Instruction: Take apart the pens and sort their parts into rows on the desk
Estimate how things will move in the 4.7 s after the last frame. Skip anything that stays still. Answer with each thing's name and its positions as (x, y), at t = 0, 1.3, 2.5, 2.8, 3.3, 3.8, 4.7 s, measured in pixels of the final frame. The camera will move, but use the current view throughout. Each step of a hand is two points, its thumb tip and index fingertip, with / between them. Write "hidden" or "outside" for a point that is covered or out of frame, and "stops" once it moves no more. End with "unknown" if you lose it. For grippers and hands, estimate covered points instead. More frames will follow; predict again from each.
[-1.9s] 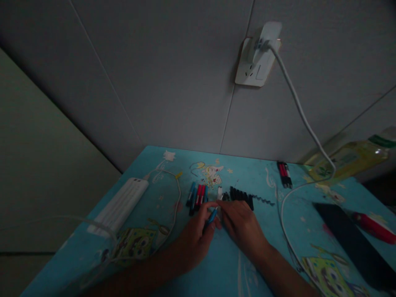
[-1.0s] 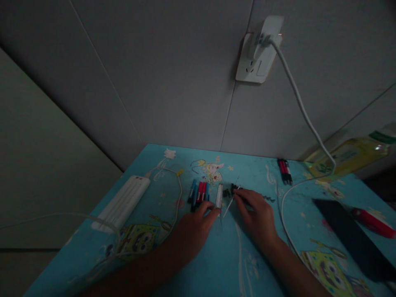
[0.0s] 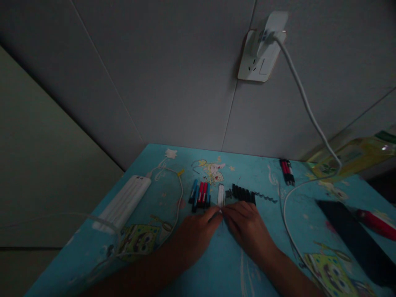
blue pen barrel: hidden (219, 219) (217, 208) (215, 206) (205, 195) (215, 207) (223, 233)
left hand: (211, 224)/(222, 216) (215, 224)/(221, 216) (212, 210)/(210, 198) (210, 207)/(209, 195) (201, 197)/(196, 185) (208, 208)/(208, 194) (223, 238)/(232, 223)
right hand: (227, 216)/(220, 211) (222, 227)/(216, 214) (222, 220)/(220, 217) (220, 222)/(218, 218) (227, 210)/(223, 208) (225, 218)/(221, 211) (229, 222)/(221, 215)

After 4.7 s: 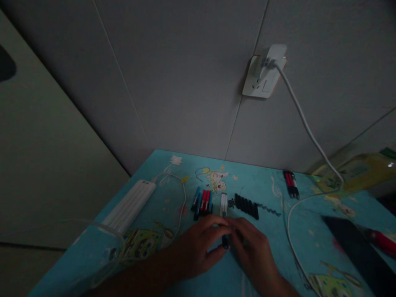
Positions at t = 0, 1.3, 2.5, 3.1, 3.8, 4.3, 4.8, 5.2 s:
blue pen barrel: (225, 242) (212, 198) (215, 204) stops
red pen: hidden hidden (291, 181) (292, 172) (230, 236) (227, 238) (229, 239) (230, 237)
left hand: (224, 249)/(234, 233) (213, 219)/(219, 212) (210, 215)/(214, 210) (217, 226)/(226, 220) (219, 242)/(228, 236) (222, 244)/(228, 236) stops
right hand: (231, 233)/(223, 224) (228, 178)/(225, 179) (295, 191)/(293, 191) (298, 188)/(302, 191) (235, 235)/(236, 254) (237, 247)/(228, 240) (241, 248)/(229, 238) (240, 247)/(229, 234)

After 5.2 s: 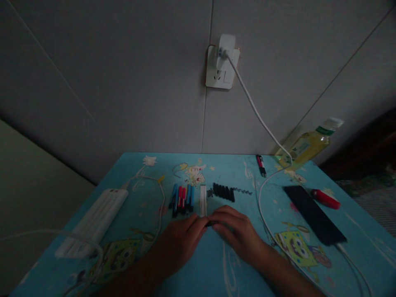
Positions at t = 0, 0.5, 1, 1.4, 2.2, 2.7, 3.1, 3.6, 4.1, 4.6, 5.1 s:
red pen: (209, 224) (202, 217) (201, 213) (203, 214) (207, 226) (206, 228) (206, 228) (205, 225) hidden hidden hidden
black pen grip: hidden (205, 216) (204, 211) (206, 213) (210, 224) (210, 226) (211, 226) (210, 224) (217, 212) (221, 209) (235, 193)
white ink refill: hidden hidden hidden hidden hidden hidden hidden hidden (208, 215) (208, 213) (211, 207)
left hand: (203, 230)/(209, 222) (199, 224)/(204, 214) (197, 221)/(203, 209) (199, 222)/(205, 212) (204, 231)/(206, 227) (203, 232)/(205, 232) (204, 231)/(206, 230) (203, 230)/(207, 226) (196, 222)/(204, 216) (195, 221)/(204, 212) (191, 225)/(211, 209)
right hand: (217, 229)/(206, 221) (242, 200)/(237, 197) (259, 194)/(253, 189) (257, 193)/(252, 186) (214, 229)/(211, 230) (214, 228)/(212, 229) (213, 230)/(210, 228) (214, 230)/(208, 225) (224, 213)/(220, 209) (228, 208)/(224, 206) (239, 198)/(235, 192)

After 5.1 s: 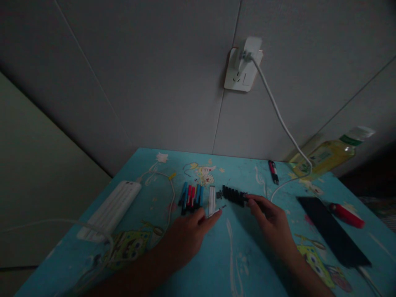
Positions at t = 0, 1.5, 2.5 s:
black pen grip: (246, 198) (234, 182) (234, 182)
white ink refill: (220, 210) (216, 206) (207, 202)
left hand: (199, 225)/(220, 211) (198, 224)/(217, 208) (196, 222)/(209, 213)
right hand: (250, 203)/(246, 197) (219, 202)/(219, 209) (215, 203)/(208, 199)

